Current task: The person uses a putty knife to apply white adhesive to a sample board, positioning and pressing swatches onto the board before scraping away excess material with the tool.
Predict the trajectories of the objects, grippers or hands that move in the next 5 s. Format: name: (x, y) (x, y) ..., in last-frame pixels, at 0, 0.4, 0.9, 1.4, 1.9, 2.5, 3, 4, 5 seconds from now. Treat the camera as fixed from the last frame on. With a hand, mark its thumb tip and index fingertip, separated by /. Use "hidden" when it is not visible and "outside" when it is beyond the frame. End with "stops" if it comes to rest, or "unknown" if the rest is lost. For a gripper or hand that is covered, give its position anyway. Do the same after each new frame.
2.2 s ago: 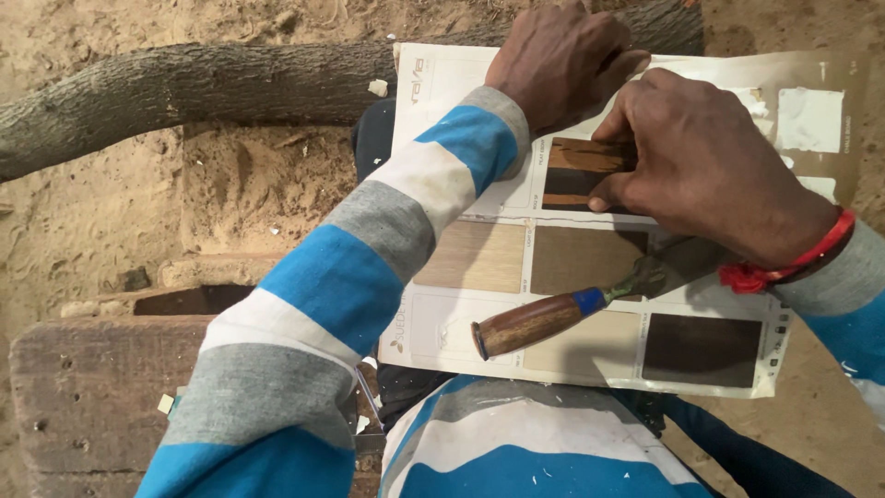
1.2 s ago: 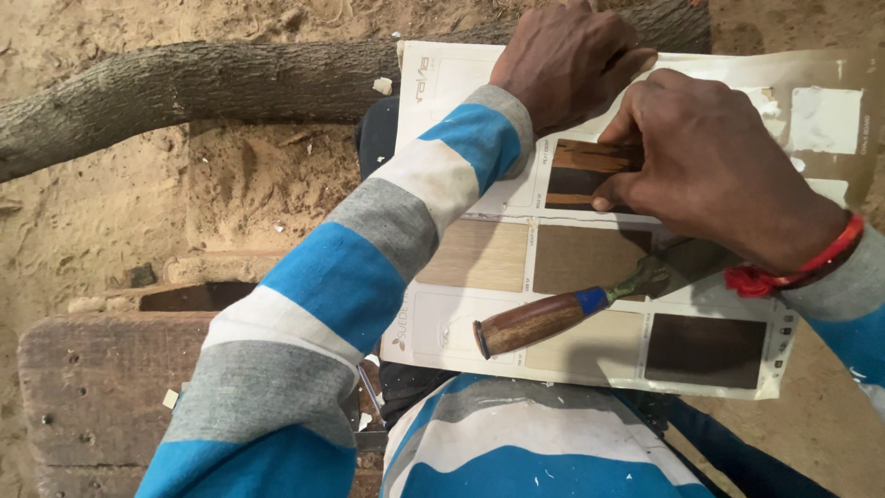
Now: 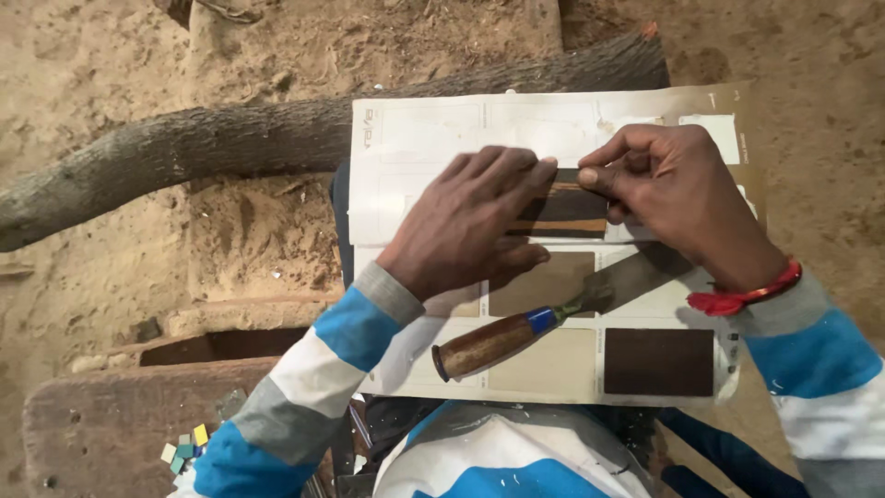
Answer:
dark wood-grain laminate swatch: (556, 206) (552, 217) (507, 165) (501, 118) (500, 122) (519, 131) (512, 135) (507, 140) (511, 148)
white backing paper scrap: hidden hidden (502, 162) (491, 114) (494, 126) (516, 139) (505, 136) (505, 139) (512, 146)
left hand: (545, 261)/(545, 164) (547, 262)/(534, 194) (481, 170)/(524, 163) (506, 167)/(511, 103) (532, 166)/(523, 102) (536, 184)/(525, 112) (542, 196)/(535, 115) (547, 189)/(526, 111) (554, 181)/(524, 104)
right hand: (583, 175)/(585, 174) (577, 190)/(569, 186) (656, 140)/(623, 145) (510, 180)/(517, 148) (527, 151)/(534, 156) (543, 168)/(555, 129) (525, 151)/(529, 151) (524, 157)/(527, 155) (525, 165)/(527, 155)

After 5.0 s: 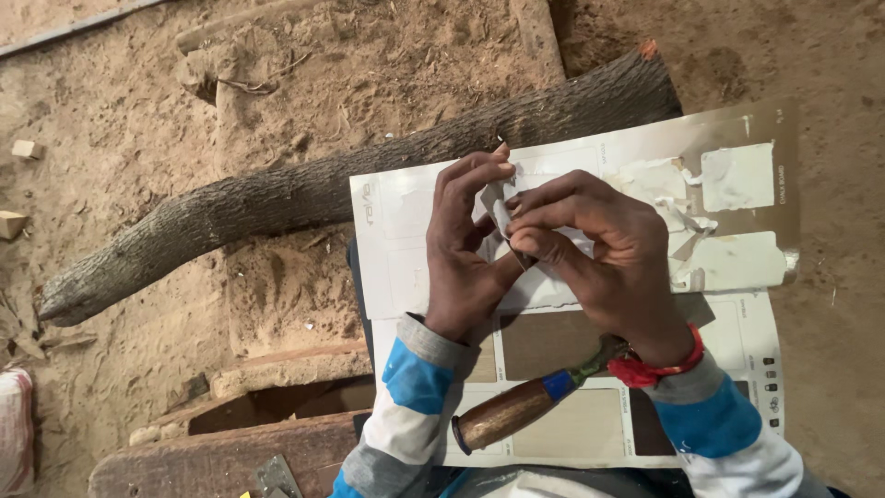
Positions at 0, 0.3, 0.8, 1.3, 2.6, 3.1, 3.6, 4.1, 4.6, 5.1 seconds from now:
white backing paper scrap: (503, 214) (502, 210) (499, 209) (506, 215) (508, 189) (508, 191) (510, 194) (509, 195) (508, 194) (508, 184)
left hand: (553, 240)/(512, 169) (546, 235)/(507, 172) (541, 235)/(494, 179) (545, 235)/(509, 190) (526, 281)/(482, 131) (527, 281)/(478, 135) (528, 280)/(471, 131) (529, 280)/(469, 137) (535, 284)/(463, 142) (541, 288)/(470, 144)
right hand: (516, 238)/(518, 225) (519, 224)/(527, 223) (525, 221)/(525, 222) (518, 243)/(519, 232) (516, 230)/(523, 235) (523, 221)/(526, 228) (533, 220)/(532, 220) (535, 216)/(533, 215) (554, 206)/(532, 209) (523, 230)/(523, 225)

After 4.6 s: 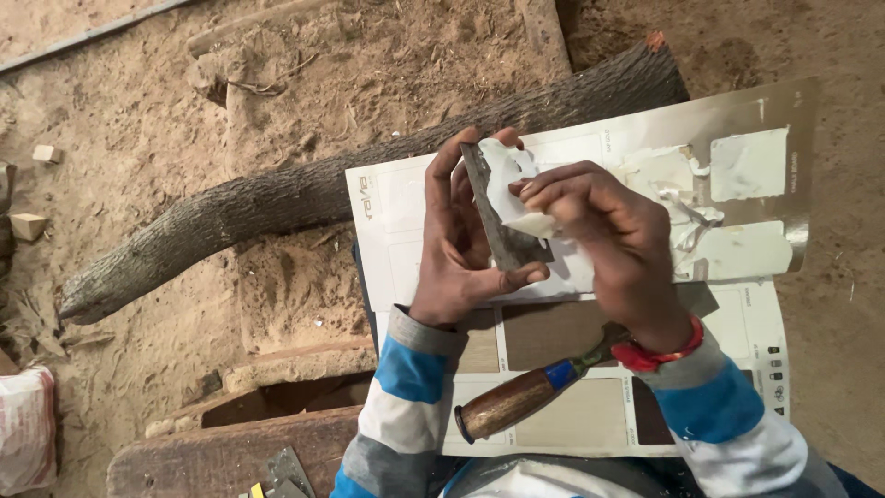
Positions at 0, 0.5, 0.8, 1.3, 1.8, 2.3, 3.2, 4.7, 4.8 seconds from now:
dark wood-grain laminate swatch: (506, 206) (509, 208) (512, 207) (510, 207) (513, 209) (519, 206) (519, 206) (527, 210) (529, 209)
white backing paper scrap: (513, 188) (514, 179) (516, 180) (515, 181) (515, 184) (522, 183) (531, 189) (545, 187) (548, 185)
left hand: (540, 278)/(468, 137) (546, 282)/(476, 139) (544, 275)/(479, 141) (544, 277)/(478, 135) (548, 280)/(479, 139) (548, 273)/(490, 137) (549, 270)/(488, 137) (550, 274)/(501, 138) (550, 274)/(501, 137)
right hand: (559, 200)/(537, 203) (528, 225)/(529, 219) (533, 210)/(534, 209) (536, 208)/(532, 201) (525, 227)/(527, 210) (540, 201)/(535, 194) (545, 192)/(534, 187) (545, 185)/(542, 173) (542, 183)/(540, 175)

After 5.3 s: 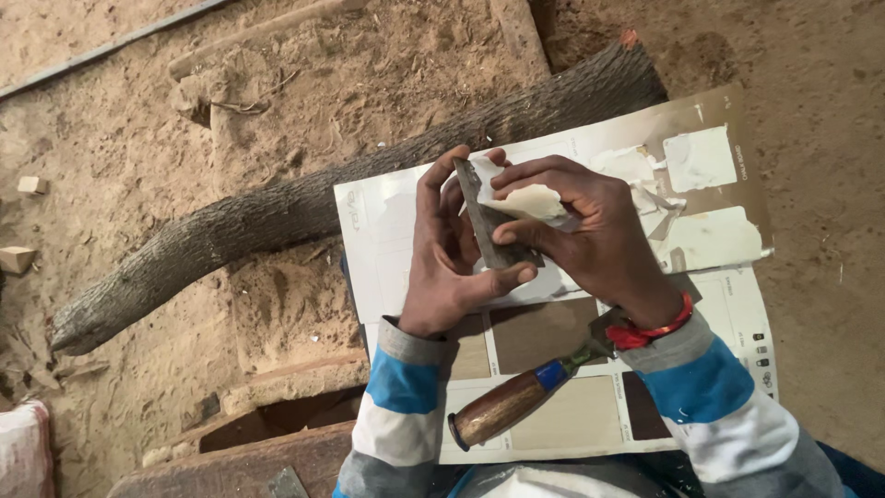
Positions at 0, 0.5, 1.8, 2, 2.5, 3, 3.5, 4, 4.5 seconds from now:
dark wood-grain laminate swatch: (499, 217) (506, 223) (503, 227) (501, 236) (505, 240) (515, 235) (506, 230) (508, 231) (511, 236)
left hand: (528, 278)/(464, 149) (533, 285)/(475, 150) (484, 306)/(466, 153) (472, 231)/(479, 158) (485, 247)/(483, 169) (501, 247)/(495, 165) (492, 252)/(488, 165) (498, 218)/(514, 207) (504, 219)/(516, 208)
right hand: (497, 232)/(500, 190) (514, 200)/(515, 194) (510, 207)/(518, 201) (496, 232)/(509, 208) (512, 222)/(510, 208) (525, 201)/(525, 191) (514, 200)/(513, 192) (511, 220)/(505, 193) (518, 203)/(514, 190)

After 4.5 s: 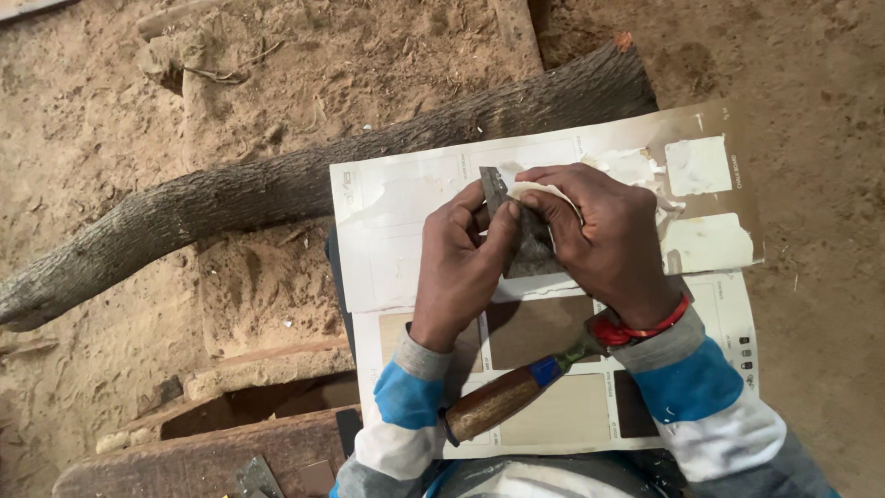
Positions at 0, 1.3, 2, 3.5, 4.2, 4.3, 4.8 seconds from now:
dark wood-grain laminate swatch: (521, 223) (527, 224) (525, 233) (527, 235) (525, 233) (523, 235) (535, 248)
white backing paper scrap: (536, 190) (555, 182) (543, 197) (563, 179) (557, 185) stops

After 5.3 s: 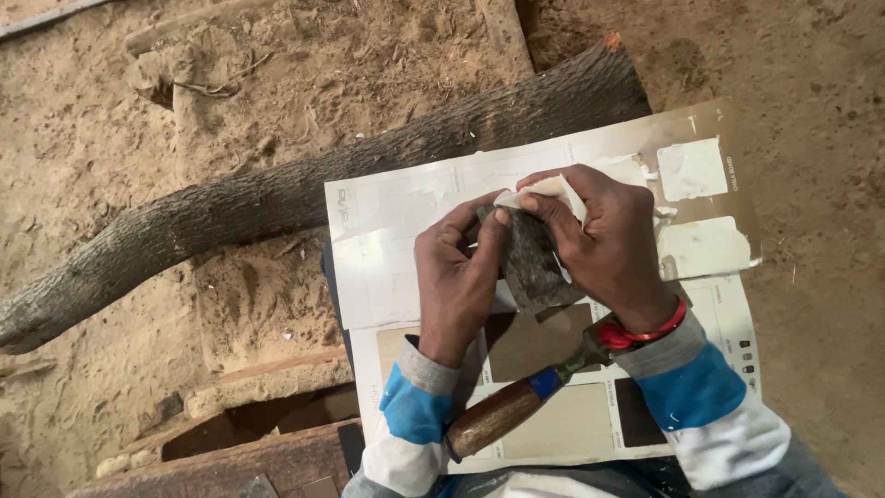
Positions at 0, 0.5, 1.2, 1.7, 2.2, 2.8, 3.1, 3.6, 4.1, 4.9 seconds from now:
dark wood-grain laminate swatch: (528, 256) (528, 255) (529, 256) (515, 241) (507, 234) (458, 244) (408, 253) (355, 248) (390, 268) (413, 279)
white backing paper scrap: (546, 191) (547, 188) (568, 177) (598, 146) (548, 19) hidden hidden hidden hidden hidden
white torn sample card page: (541, 217) (541, 217) (541, 217) (541, 217) (541, 217) (515, 210) (498, 210) (514, 196) (514, 217) (482, 75)
left hand: (504, 212)/(508, 197) (501, 213)/(505, 198) (500, 213)/(504, 203) (484, 204)/(493, 192) (461, 206)/(483, 207) (404, 203)/(438, 189) (349, 217)/(383, 198) (284, 238)/(316, 212) (337, 233)/(363, 227) (365, 230)/(404, 222)
right hand: (524, 195)/(525, 183) (523, 191)/(529, 181) (540, 176)/(549, 181) (583, 151)/(600, 120) (645, 121)/(671, 26) (640, 271)/(694, 172) (674, 197)/(688, 177) (639, 169)/(661, 171) (669, 228)/(745, 143) outside

